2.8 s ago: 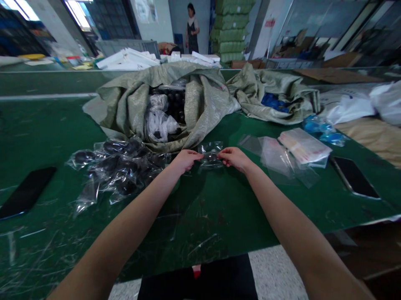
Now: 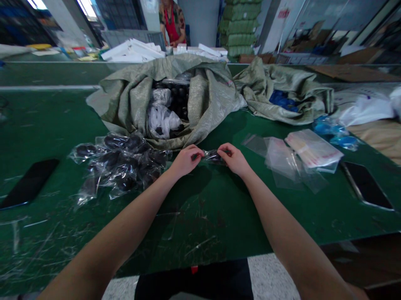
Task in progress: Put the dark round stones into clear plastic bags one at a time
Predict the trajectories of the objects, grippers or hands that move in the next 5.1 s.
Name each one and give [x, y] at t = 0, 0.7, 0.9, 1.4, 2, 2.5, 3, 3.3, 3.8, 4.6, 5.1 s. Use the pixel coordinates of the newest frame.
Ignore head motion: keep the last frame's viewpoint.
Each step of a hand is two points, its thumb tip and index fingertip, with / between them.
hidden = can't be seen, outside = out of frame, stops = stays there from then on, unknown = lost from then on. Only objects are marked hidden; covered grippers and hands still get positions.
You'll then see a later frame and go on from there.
dark round stone in clear bag: [212, 156] [212, 157] [212, 156] [213, 156] [215, 152] [215, 150] [214, 147] [214, 148] [214, 148] [216, 151] [217, 150]
left hand: [200, 157]/[204, 157] [203, 158]/[205, 158] [203, 158]/[206, 159] [209, 155]/[204, 157] [210, 154]/[205, 157] [208, 151]/[202, 154] [208, 150]/[202, 152] [208, 149]/[203, 153] [209, 147]/[202, 152] [208, 151]/[203, 155] [210, 153]/[203, 157]
right hand: [218, 152]/[218, 152] [218, 152]/[218, 152] [219, 152]/[218, 152] [218, 152]/[218, 151] [226, 143]/[226, 146] [222, 145]/[222, 150] [221, 145]/[223, 149] [222, 144]/[221, 144] [222, 147]/[220, 145] [225, 145]/[224, 150] [222, 145]/[224, 147]

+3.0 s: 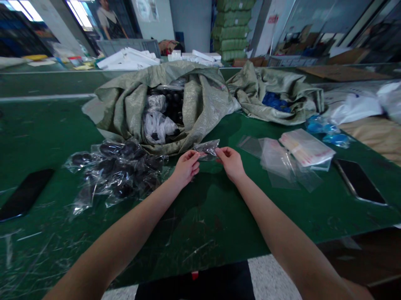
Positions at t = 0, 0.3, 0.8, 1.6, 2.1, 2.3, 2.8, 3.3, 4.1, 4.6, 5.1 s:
dark round stone in clear bag: [207, 151] [208, 152] [208, 152] [209, 154] [209, 153] [210, 154] [207, 153] [207, 152] [148, 187] stops
left hand: [203, 153]/[197, 156] [203, 153]/[198, 156] [204, 151]/[197, 156] [203, 154]/[198, 159] [205, 156]/[199, 160] [204, 155]/[197, 159] [204, 156]/[197, 159] [203, 154]/[195, 158] [142, 171]/[143, 166] [176, 101]/[177, 105] [188, 104]/[180, 105]
right hand: [216, 148]/[218, 152] [216, 147]/[216, 147] [216, 150]/[215, 148] [219, 148]/[219, 153] [217, 148]/[219, 150] [219, 148]/[218, 151] [214, 152]/[214, 149] [220, 147]/[216, 149] [216, 151]/[216, 151] [224, 147]/[223, 148] [242, 144]/[241, 144]

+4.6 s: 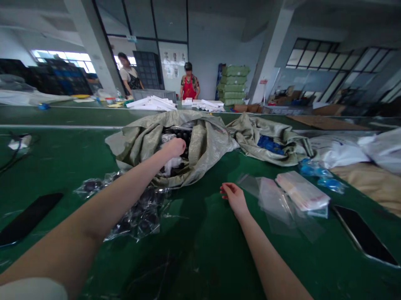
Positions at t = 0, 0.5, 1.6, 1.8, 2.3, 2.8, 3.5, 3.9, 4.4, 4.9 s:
dark round stone: hidden hidden [190, 207] [216, 194] [206, 211] [219, 192] [202, 187] [200, 188] [188, 174] [185, 172]
small clear plastic bag: hidden hidden hidden hidden hidden hidden [276, 198] [252, 176] [201, 173] [191, 177]
left hand: [184, 143]/[184, 146] [193, 144]/[187, 144] [190, 217]/[183, 203] [168, 250]/[161, 235] [193, 217]/[194, 210] unknown
right hand: [222, 184]/[222, 185] [239, 183]/[237, 182] [190, 209]/[190, 204] [213, 192]/[212, 192] [206, 213]/[202, 209] [215, 194]/[215, 185] [251, 182]/[259, 180] [250, 175]/[249, 175] [213, 180]/[209, 178] [195, 176]/[195, 171]

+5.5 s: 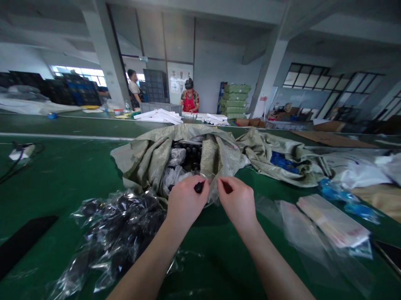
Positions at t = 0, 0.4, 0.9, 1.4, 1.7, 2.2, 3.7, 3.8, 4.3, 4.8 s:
dark round stone: [199, 187] [206, 195] [202, 190] [195, 201] [194, 199] [194, 199] [192, 181] [191, 182] [217, 182] [221, 189]
small clear plastic bag: [212, 188] [216, 183] [213, 188] [214, 181] [215, 179] [215, 179] [207, 191] [206, 192] [196, 181] [207, 188]
left hand: [207, 182]/[207, 186] [214, 188]/[215, 192] [207, 185]/[205, 189] [205, 192]/[203, 196] [205, 189]/[201, 195] [203, 191]/[203, 196] [202, 176]/[201, 180] [202, 176]/[201, 180] [194, 174]/[193, 173] [204, 182]/[207, 182]
right hand: [220, 181]/[217, 184] [225, 183]/[225, 193] [221, 183]/[223, 191] [226, 186]/[226, 192] [227, 185]/[227, 190] [228, 184]/[229, 190] [195, 200]/[200, 190] [194, 200]/[200, 188] [215, 190]/[219, 179] [209, 189]/[216, 183]

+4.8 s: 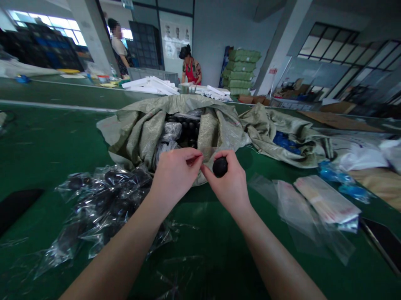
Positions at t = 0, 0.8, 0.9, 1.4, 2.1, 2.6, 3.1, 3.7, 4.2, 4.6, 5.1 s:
dark round stone: [220, 167] [225, 167] [222, 168] [217, 172] [212, 172] [210, 171] [207, 174] [215, 164] [217, 160] [213, 164] [206, 163]
small clear plastic bag: [204, 165] [209, 164] [208, 164] [205, 167] [206, 174] [205, 175] [208, 171] [211, 160] [215, 156] [211, 163] [208, 163]
left hand: [201, 158]/[204, 158] [199, 159]/[202, 160] [200, 159]/[203, 160] [201, 156]/[200, 163] [204, 160]/[201, 167] [204, 160]/[200, 169] [205, 160]/[203, 168] [204, 164]/[202, 168] [210, 170]/[210, 174] [205, 162]/[205, 169] [197, 156]/[200, 161]
right hand: [206, 166]/[215, 160] [220, 164]/[219, 156] [218, 165]/[214, 158] [209, 171]/[205, 165] [211, 180]/[206, 162] [211, 178]/[206, 163] [201, 177]/[208, 168] [209, 164]/[219, 162] [216, 162]/[222, 160] [208, 166]/[210, 161] [214, 164]/[210, 157]

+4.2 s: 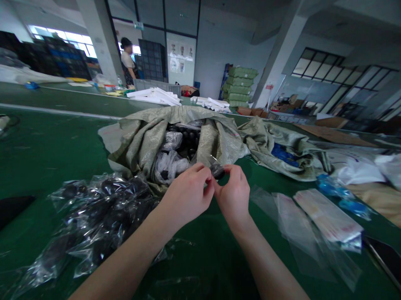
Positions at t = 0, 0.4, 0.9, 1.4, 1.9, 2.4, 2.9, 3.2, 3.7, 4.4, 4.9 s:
dark round stone: [217, 172] [212, 176] [206, 174] [205, 174] [207, 176] [200, 189] [207, 244] [211, 253] [209, 253] [212, 250] [206, 243]
small clear plastic bag: [214, 167] [210, 175] [207, 174] [205, 175] [206, 178] [203, 191] [208, 234] [211, 238] [210, 238] [214, 237] [207, 228]
left hand: [209, 182]/[210, 186] [204, 174]/[204, 180] [196, 168]/[199, 173] [196, 166]/[199, 170] [198, 168]/[200, 173] [196, 171]/[193, 182] [209, 212]/[203, 219] [210, 217]/[203, 220] [218, 250]/[203, 235] [209, 226]/[203, 227] [200, 219]/[195, 219]
right hand: [215, 173]/[221, 171] [207, 178]/[210, 172] [213, 176]/[210, 168] [212, 176]/[213, 174] [213, 179]/[213, 183] [219, 180]/[223, 189] [220, 218]/[223, 228] [219, 224]/[225, 217] [219, 217]/[218, 219] [230, 223]/[226, 220] [219, 232]/[216, 230]

